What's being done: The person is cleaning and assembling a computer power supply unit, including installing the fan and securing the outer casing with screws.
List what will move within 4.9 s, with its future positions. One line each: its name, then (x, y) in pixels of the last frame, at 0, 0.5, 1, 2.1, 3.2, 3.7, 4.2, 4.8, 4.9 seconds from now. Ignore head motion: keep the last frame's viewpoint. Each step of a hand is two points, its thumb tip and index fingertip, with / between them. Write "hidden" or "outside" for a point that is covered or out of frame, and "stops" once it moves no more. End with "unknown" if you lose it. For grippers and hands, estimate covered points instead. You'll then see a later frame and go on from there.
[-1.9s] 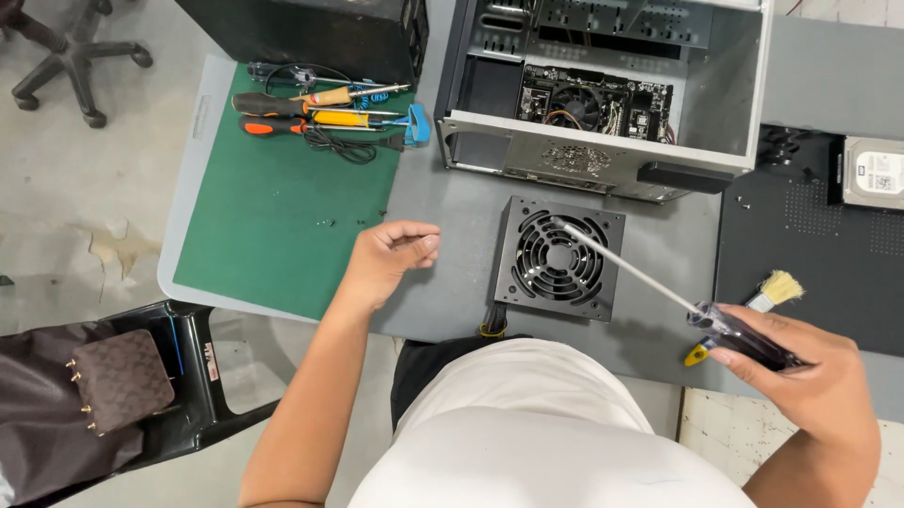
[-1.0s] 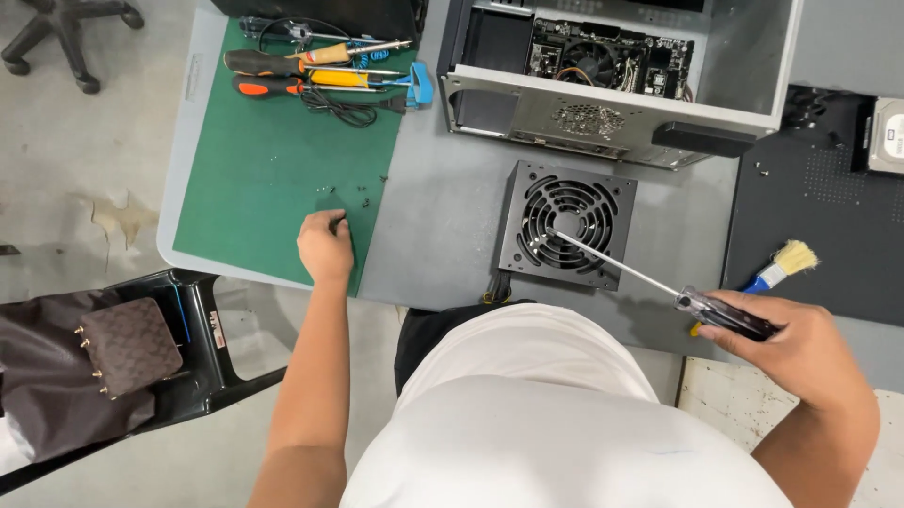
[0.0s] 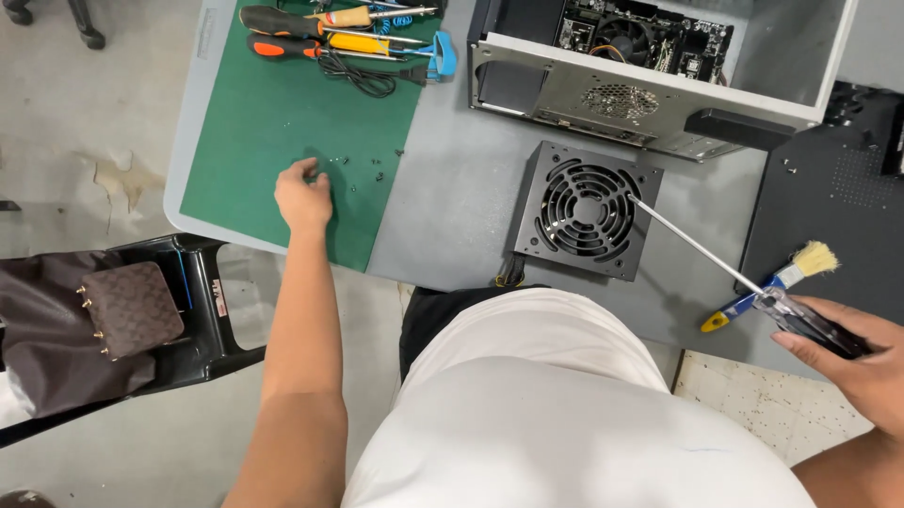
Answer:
long screwdriver with clear and black handle: (757, 292) (757, 290) (695, 273) (683, 280) (690, 244) (657, 241) (623, 228) (565, 235) hidden
small black screw: hidden hidden hidden (522, 208) (540, 240) (536, 245) (538, 242) hidden hidden
left hand: (315, 177)/(310, 158) (359, 161)/(361, 158) (417, 161)/(422, 155) (519, 213)/(520, 196) (541, 259)/(548, 224) (527, 253)/(531, 234) (528, 256)/(531, 240) (524, 253)/(534, 205) (524, 254)/(523, 188)
right hand: (778, 335)/(785, 303) (779, 331)/(786, 297) (716, 316)/(724, 284) (711, 320)/(726, 275) (771, 241)/(816, 221) (694, 240)/(733, 209) (624, 268)/(655, 178) (634, 244)/(605, 246) (566, 261)/(604, 210)

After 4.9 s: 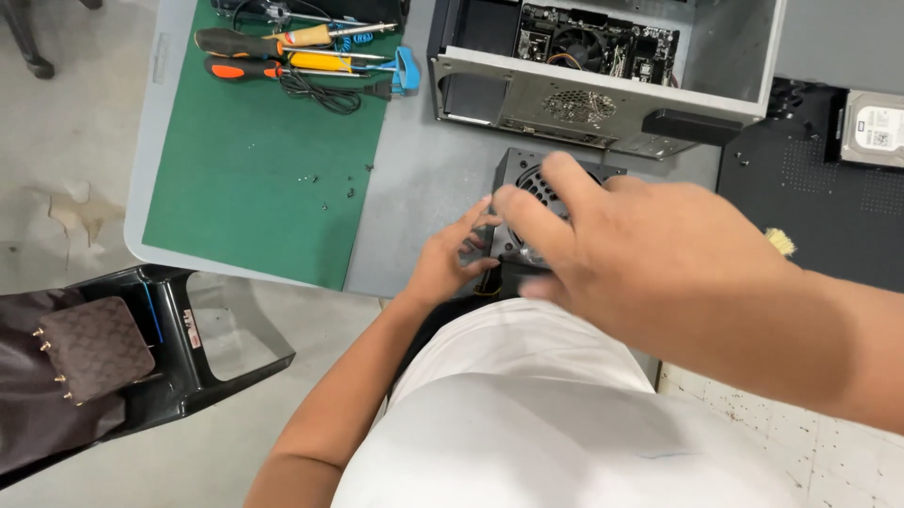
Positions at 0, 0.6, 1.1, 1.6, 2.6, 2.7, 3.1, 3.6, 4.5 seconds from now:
long screwdriver with clear and black handle: hidden hidden hidden (521, 249) (521, 257) (520, 260) (538, 288) (516, 246) (550, 260)
left hand: (494, 264)/(487, 201) (530, 298)/(538, 188) (540, 268)/(524, 271) (560, 264)/(550, 252) (568, 278)/(548, 273) (548, 265)/(531, 255) (513, 247)/(542, 201) (510, 250)/(531, 199) (499, 290)/(539, 200)
right hand: (526, 271)/(557, 221) (523, 276)/(551, 234) (587, 270)/(550, 250) (515, 281)/(603, 236) (597, 283)/(564, 286) (583, 276)/(549, 272) (523, 359)/(555, 325) (541, 308)/(533, 297) (552, 261)/(609, 255)

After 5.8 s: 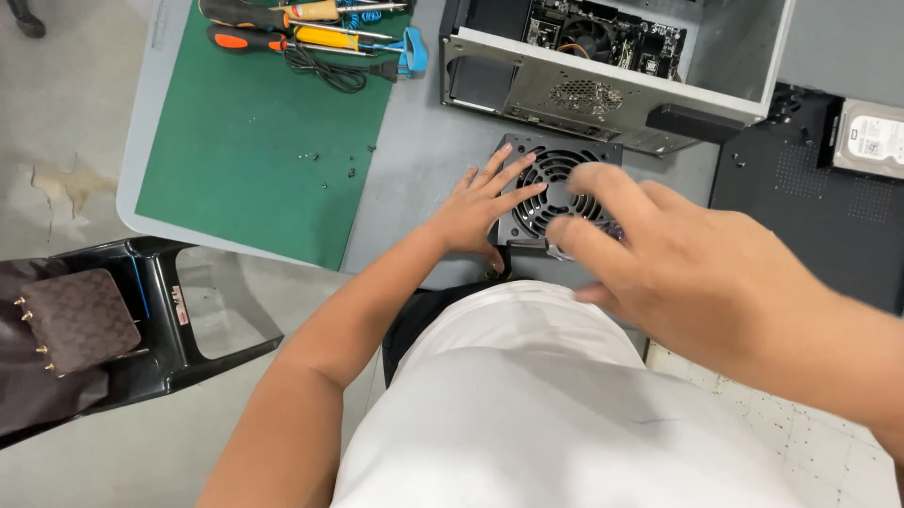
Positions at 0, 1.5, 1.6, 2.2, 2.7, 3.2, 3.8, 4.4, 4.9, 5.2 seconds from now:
long screwdriver with clear and black handle: (559, 248) (568, 234) (572, 241) (573, 239) (576, 282) (681, 269) (704, 282) (667, 274) (635, 276) (631, 299)
small black screw: hidden hidden hidden hidden hidden hidden hidden (428, 209) (410, 181) (407, 175)
left hand: (498, 273)/(545, 184) (499, 275)/(547, 184) (500, 273)/(546, 183) (500, 273)/(547, 185) (496, 272)/(540, 189) (361, 180)/(342, 172) (353, 159)/(349, 156) (421, 213)/(415, 182) (399, 179)/(406, 168) (392, 179)/(400, 172)
right hand: (583, 268)/(611, 239) (603, 246)/(616, 223) (590, 257)/(619, 221) (594, 257)/(629, 243) (589, 319)/(598, 264) (760, 296)/(748, 267) (783, 317)/(778, 286) (809, 313)/(761, 265) (775, 342)/(737, 290) (771, 382)/(736, 318)

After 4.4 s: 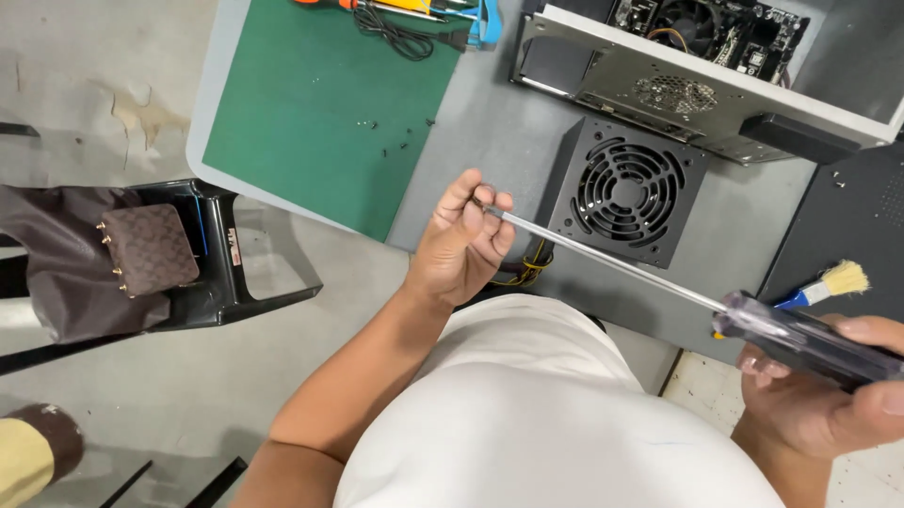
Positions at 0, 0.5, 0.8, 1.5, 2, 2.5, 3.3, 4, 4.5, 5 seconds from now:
long screwdriver with clear and black handle: (732, 313) (697, 316) (687, 338) (618, 364) (668, 357) (735, 331) (851, 287) (807, 305) (794, 285) (780, 285)
small black screw: (484, 207) (470, 177) (469, 173) (469, 187) (506, 212) (573, 230) (692, 262) (678, 263) hidden hidden
left hand: (476, 211)/(475, 178) (459, 174)/(468, 163) (453, 176)/(462, 169) (459, 179)/(469, 180) (505, 205)/(511, 205) (582, 229)/(573, 197) (545, 195)/(550, 184) (571, 193)/(558, 168) stops
right hand: (893, 392)/(844, 323) (849, 426)/(812, 353) (833, 463)/(804, 381) (693, 485)/(702, 427) (727, 471)/(734, 411) unknown

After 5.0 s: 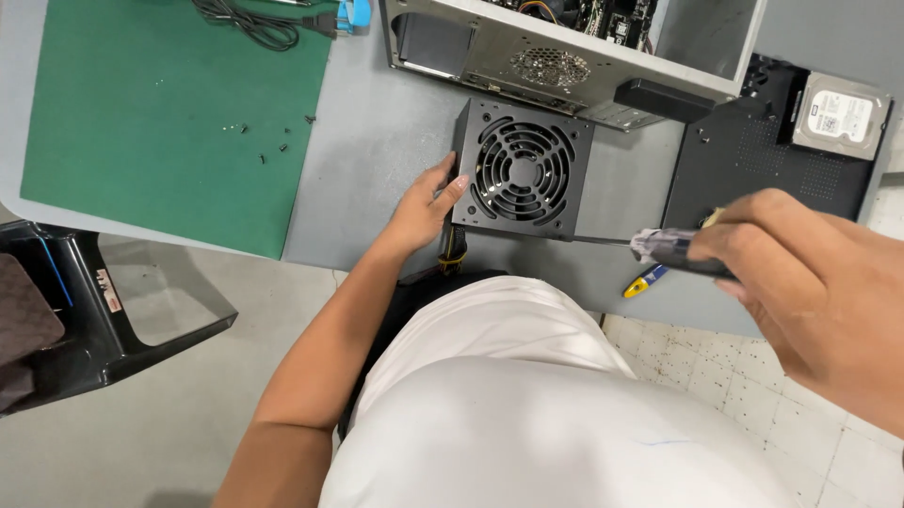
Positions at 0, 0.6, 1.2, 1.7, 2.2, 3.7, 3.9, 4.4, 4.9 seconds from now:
long screwdriver with clear and black handle: (658, 246) (661, 249) (658, 259) (659, 256) (663, 259) (656, 259) (656, 264) (661, 260) (669, 270)
right hand: (726, 280)/(701, 241) (689, 277)/(720, 226) (690, 293)/(714, 245) (695, 288)/(718, 254) (700, 275)/(761, 227) (697, 301)/(713, 254) (696, 301)/(707, 259) (720, 304)/(720, 267) (695, 311)/(715, 267)

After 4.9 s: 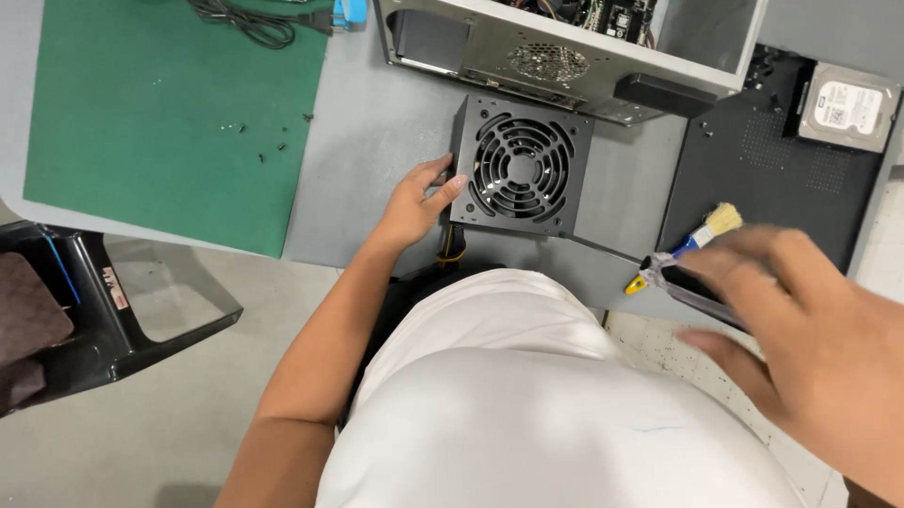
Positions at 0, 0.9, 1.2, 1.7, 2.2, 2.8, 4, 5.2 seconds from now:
long screwdriver with clear and black handle: (664, 271) (721, 244) (709, 264) (716, 270) (714, 286) (714, 309) (749, 112) (702, 71)
small black screw: hidden hidden hidden (463, 198) (485, 223) (498, 231) (602, 122) (608, 117)
left hand: (461, 179)/(450, 156) (283, 152)/(272, 141) (276, 130)/(276, 130) (454, 197)/(441, 180) (487, 231)/(470, 213) (497, 235)/(488, 221) (486, 170)/(458, 132) (485, 171)/(457, 132)
right hand: (690, 313)/(710, 268) (827, 289)/(807, 254) (806, 298)/(788, 266) (872, 329)/(819, 276) (879, 340)/(817, 296) (869, 374)/(815, 322) (843, 71)/(823, 83) (729, 53)/(787, 17)

